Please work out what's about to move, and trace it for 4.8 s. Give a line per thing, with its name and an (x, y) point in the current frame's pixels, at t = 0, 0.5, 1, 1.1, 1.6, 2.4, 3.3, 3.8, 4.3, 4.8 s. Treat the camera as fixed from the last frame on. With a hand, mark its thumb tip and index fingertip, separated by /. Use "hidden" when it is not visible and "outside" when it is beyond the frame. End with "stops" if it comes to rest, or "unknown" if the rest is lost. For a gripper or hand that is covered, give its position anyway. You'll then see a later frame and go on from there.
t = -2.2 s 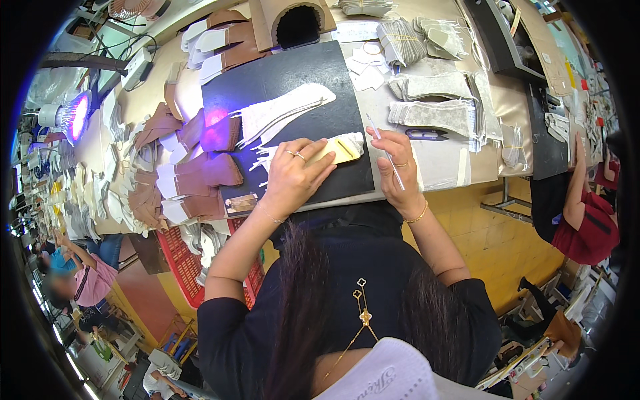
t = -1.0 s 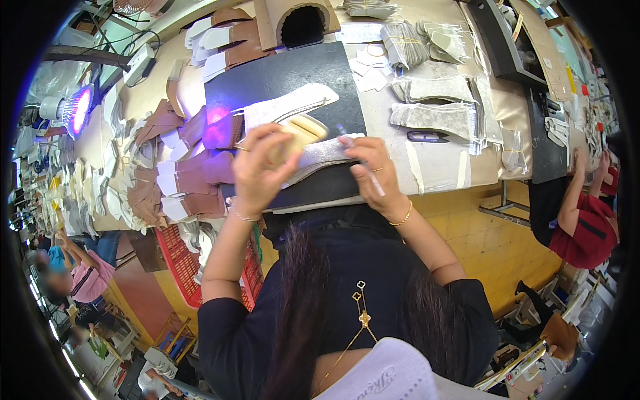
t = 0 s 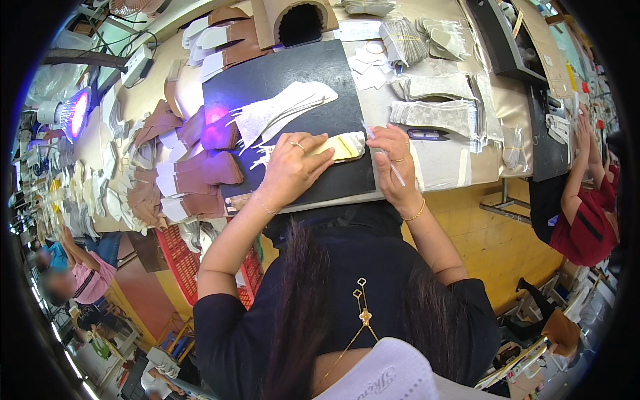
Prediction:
yellow slotted template: (336, 149) (332, 149) (325, 145) (318, 141) (253, 87) (338, 148) (331, 144) (335, 148) (334, 152) (302, 151)
thin white marking pen: (390, 163) (373, 171) (383, 163) (370, 168) (356, 178) (395, 162) (397, 168) (386, 141) (389, 141) (370, 146)
pale gray shoe fabric piece: (325, 150) (325, 149) (324, 148) (316, 142) (248, 91) (279, 104) stops
pale gray shoe fabric piece: hidden hidden hidden hidden (323, 156) (323, 156) (326, 149) (333, 149) (334, 148) (301, 151)
left hand: (328, 162)/(330, 152) (330, 161)/(332, 150) (321, 159)/(316, 144) (314, 155)/(306, 140) (253, 106)/(245, 90) (331, 161)/(332, 150) (327, 156)/(325, 141) (325, 161)/(321, 146) (326, 166)/(325, 144) (307, 166)/(290, 138)
right hand: (370, 152)/(369, 144) (351, 156)/(355, 157) (362, 159)/(363, 147) (348, 165)/(351, 152) (337, 175)/(337, 160) (376, 153)/(372, 144) (376, 157)/(373, 150) (361, 139)/(364, 130) (356, 142)/(365, 126) (350, 145)/(357, 132)

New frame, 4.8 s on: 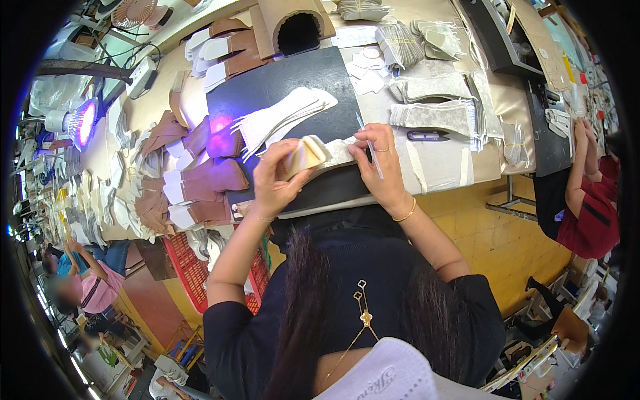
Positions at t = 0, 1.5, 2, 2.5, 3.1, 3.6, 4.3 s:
yellow slotted template: (305, 156) (344, 152) (341, 152) (330, 150) (340, 158) (214, 99) (343, 153)
thin white marking pen: (371, 149) (392, 159) (378, 165) (389, 164) (385, 166) (352, 171) (394, 155)
pale gray shoe fabric piece: (303, 156) (277, 108) (277, 108) (277, 108) (277, 108) (277, 108) hidden
pale gray shoe fabric piece: hidden (332, 154) (332, 154) (328, 151) (334, 157) (219, 94) (277, 111)
left hand: (310, 171)/(292, 144) (340, 167)/(337, 148) (341, 166)/(338, 148) (332, 163)/(326, 142) (332, 170)/(332, 156) (237, 116)/(211, 96) (341, 168)/(341, 155)
right hand: (351, 150)/(357, 136) (374, 146)/(373, 140) (356, 152)/(359, 155) (371, 154)/(369, 146) (369, 160)/(365, 143) (338, 177)/(340, 160) (380, 156)/(380, 139)

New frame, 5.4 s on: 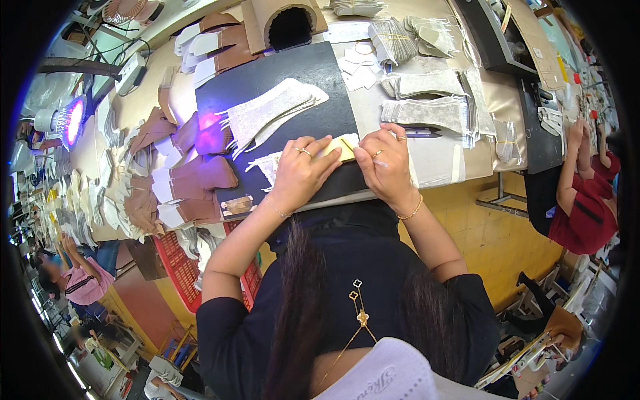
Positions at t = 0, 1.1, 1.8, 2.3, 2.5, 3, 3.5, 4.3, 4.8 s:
yellow slotted template: (337, 150) (335, 161) (291, 105) (304, 145) (324, 154) (328, 153) (328, 153) (320, 153) (222, 117)
thin white marking pen: (377, 161) (384, 156) (379, 156) (403, 154) (404, 156) (404, 159) (360, 141) (377, 145) (357, 162)
pale gray shoe fabric piece: (326, 153) (326, 163) (274, 101) (267, 109) stops
pale gray shoe fabric piece: hidden hidden (313, 158) (313, 158) (313, 158) (313, 158) (313, 158) (315, 154) (216, 122)
left hand: (337, 165)/(337, 151) (325, 170)/(332, 158) (290, 125)/(285, 110) (290, 149)/(294, 135) (320, 170)/(319, 153) (321, 169)/(322, 157) (323, 166)/(324, 156) (317, 167)/(314, 152) (235, 132)/(221, 118)
right hand: (354, 148)/(362, 156) (375, 149)/(359, 133) (367, 153)/(357, 134) (392, 138)/(373, 124) (392, 140)/(373, 128) (388, 142)/(371, 130) (337, 145)/(343, 148) (361, 139)/(353, 133) (339, 158)/(338, 145)

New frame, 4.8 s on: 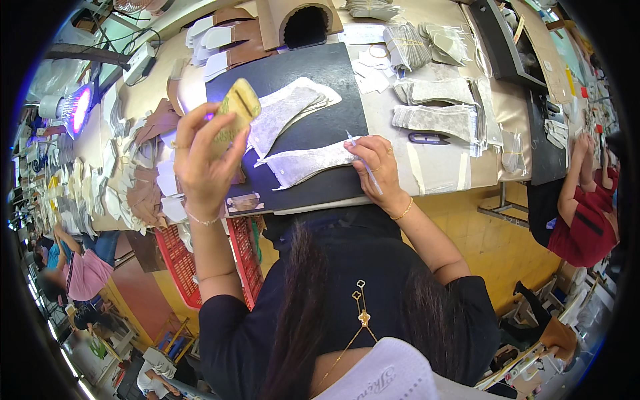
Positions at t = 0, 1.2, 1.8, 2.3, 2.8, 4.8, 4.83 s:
yellow slotted template: (235, 113) (338, 154) (338, 153) (188, 117) (339, 149) (192, 145) (176, 144)
thin white marking pen: (366, 165) (379, 150) (398, 139) (366, 180) (414, 157) (359, 185) (360, 185)
pale gray shoe fabric piece: (230, 118) (275, 107) (275, 107) (275, 107) hidden hidden hidden
pale gray shoe fabric piece: (312, 162) (312, 162) (329, 156) (184, 121) (273, 110) stops
pale gray shoe fabric piece: hidden hidden hidden (322, 156) (322, 156) (205, 149) (191, 151)
left hand: (247, 129)/(234, 114) (334, 168)/(337, 158) (330, 166)/(330, 153) (208, 125)/(188, 110) (331, 164)/(332, 152) (218, 163)/(193, 144) (190, 169)/(164, 149)
right hand: (349, 160)/(348, 147) (360, 148)/(358, 152) (378, 129)/(373, 126) (345, 167)/(345, 155) (398, 148)/(392, 136) (339, 173)/(339, 161) (339, 175)/(339, 162)

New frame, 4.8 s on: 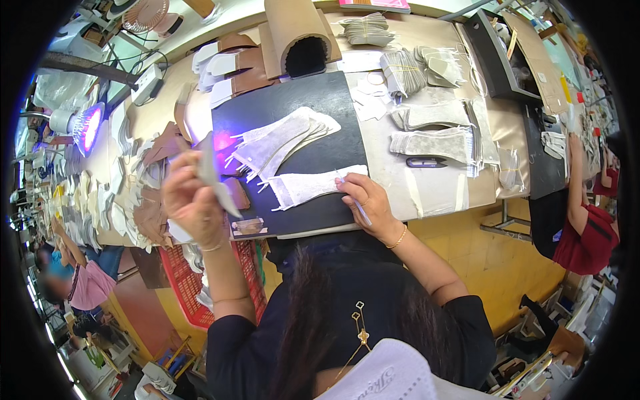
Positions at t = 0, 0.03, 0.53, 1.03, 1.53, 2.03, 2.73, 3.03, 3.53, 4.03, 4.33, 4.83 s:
yellow slotted template: (200, 168) (185, 167) (343, 171) (351, 173) (349, 174) (351, 174) (268, 124) (326, 166) (337, 176) (335, 177) (339, 176) (293, 160)
thin white marking pen: (358, 206) (359, 206) (408, 171) (400, 173) (380, 169) (400, 158) (355, 199) (399, 175) (395, 176) (363, 169) (378, 158) (371, 193)
pale gray shoe fabric piece: (213, 174) (201, 176) (277, 134) (277, 134) (277, 134) (277, 134) (277, 134) hidden hidden hidden hidden hidden
pale gray shoe fabric piece: (314, 185) (314, 185) (314, 185) (314, 185) (314, 185) (314, 185) (262, 128) (273, 134) stops
pale gray shoe fabric piece: hidden hidden hidden hidden hidden hidden (327, 179) (327, 179) (327, 179) (327, 179) (327, 179) (290, 161)
left hand: (224, 186)/(201, 168) (198, 191)/(174, 171) (335, 187)/(338, 175) (344, 188)/(345, 176) (346, 186)/(347, 175) (344, 186)/(345, 176) (269, 140)/(262, 126) (320, 180)/(320, 169) (329, 189)/(332, 179) (332, 187)/(333, 176) (330, 190)/(333, 177) (292, 177)/(287, 158)
right hand: (339, 195)/(339, 184) (339, 197)/(339, 185) (396, 167)/(389, 156) (387, 167)/(381, 159) (360, 169)/(364, 172) (384, 150)/(379, 148) (334, 192)/(333, 182) (383, 165)/(376, 155) (375, 166)/(371, 158) (340, 176)/(346, 176) (359, 154)/(360, 151) (352, 186)/(351, 176)

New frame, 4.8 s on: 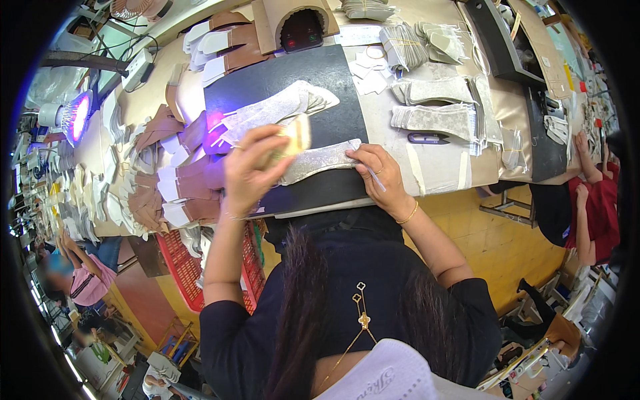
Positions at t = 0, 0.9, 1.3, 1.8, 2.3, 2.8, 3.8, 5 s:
yellow slotted template: (290, 139) (343, 151) (345, 152) (342, 153) (341, 151) (218, 126) (346, 154) (225, 127)
thin white marking pen: (372, 173) (404, 157) (396, 154) (368, 149) (399, 154) (366, 180) (392, 153) (351, 186)
pale gray shoe fabric piece: (287, 141) (268, 116) (268, 116) (268, 116) (268, 116) (268, 116) hidden hidden
pale gray shoe fabric piece: (318, 160) (318, 160) (318, 160) (318, 160) (332, 155) (215, 131) (272, 113) (272, 113)
pale gray shoe fabric piece: hidden hidden hidden hidden hidden (314, 162) (314, 162) (220, 131)
left hand: (289, 157)/(283, 137) (334, 166)/(337, 154) (335, 166)/(338, 155) (336, 166)/(340, 154) (333, 165)/(334, 149) (230, 143)/(213, 121) (341, 168)/(344, 156) (240, 139)/(220, 122)
right hand: (352, 166)/(351, 155) (388, 148)/(378, 137) (379, 147)/(373, 141) (354, 147)/(354, 148) (381, 145)/(372, 139) (349, 172)/(349, 160) (372, 149)/(368, 148) (336, 181)/(335, 168)

